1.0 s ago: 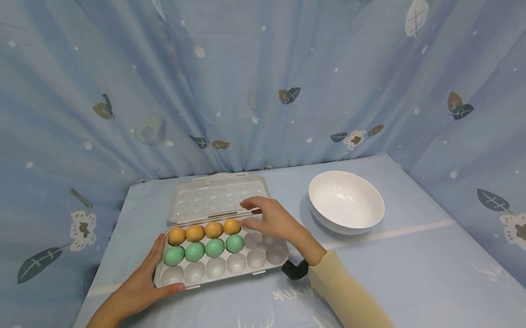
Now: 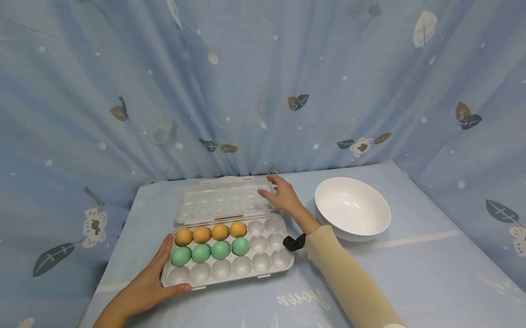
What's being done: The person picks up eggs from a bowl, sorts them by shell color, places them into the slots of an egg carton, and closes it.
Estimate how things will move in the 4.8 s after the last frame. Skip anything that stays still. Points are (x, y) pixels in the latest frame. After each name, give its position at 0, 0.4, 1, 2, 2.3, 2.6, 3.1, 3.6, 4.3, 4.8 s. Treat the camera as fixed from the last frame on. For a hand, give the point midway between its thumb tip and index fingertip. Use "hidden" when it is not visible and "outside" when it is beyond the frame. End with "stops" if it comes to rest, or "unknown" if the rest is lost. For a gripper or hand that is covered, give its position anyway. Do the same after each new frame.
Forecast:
white plastic egg carton lid: (228, 200) (227, 200) (227, 199) (223, 188) (222, 192) (222, 197) (221, 210) (222, 228) (224, 244) (227, 248)
right hand: (261, 184) (266, 184) (266, 185) (269, 170) (271, 170) (273, 177) (273, 198) (274, 224) (267, 252) (255, 264)

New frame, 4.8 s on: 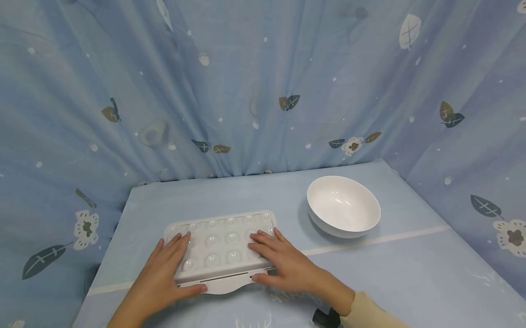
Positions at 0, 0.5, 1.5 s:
left hand: (195, 259) (212, 264) unknown

